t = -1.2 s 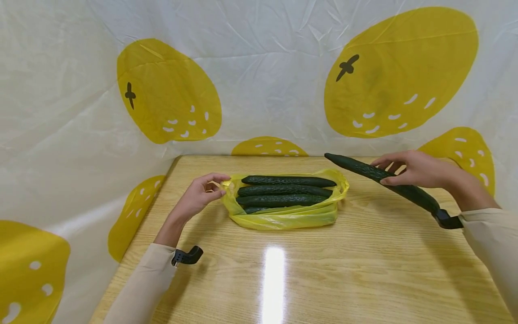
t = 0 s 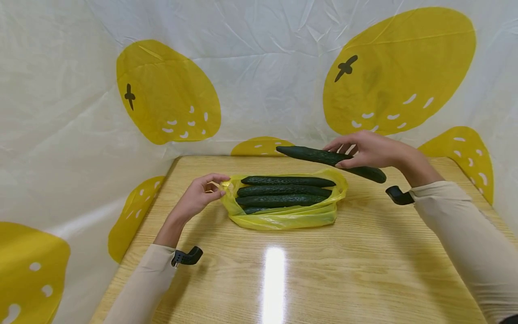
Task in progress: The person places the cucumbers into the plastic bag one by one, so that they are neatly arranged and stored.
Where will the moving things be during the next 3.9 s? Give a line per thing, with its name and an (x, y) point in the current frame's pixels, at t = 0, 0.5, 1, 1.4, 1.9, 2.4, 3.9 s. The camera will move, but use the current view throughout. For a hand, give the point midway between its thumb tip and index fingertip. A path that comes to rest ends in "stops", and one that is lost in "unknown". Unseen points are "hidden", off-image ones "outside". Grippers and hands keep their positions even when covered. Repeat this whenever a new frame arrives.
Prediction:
dark green cucumber: (332, 159) (314, 156) (296, 152) (292, 161) (288, 171) (284, 179) hidden
right hand: (336, 159) (321, 156) (305, 154) (300, 161) (295, 172) (289, 180) unknown

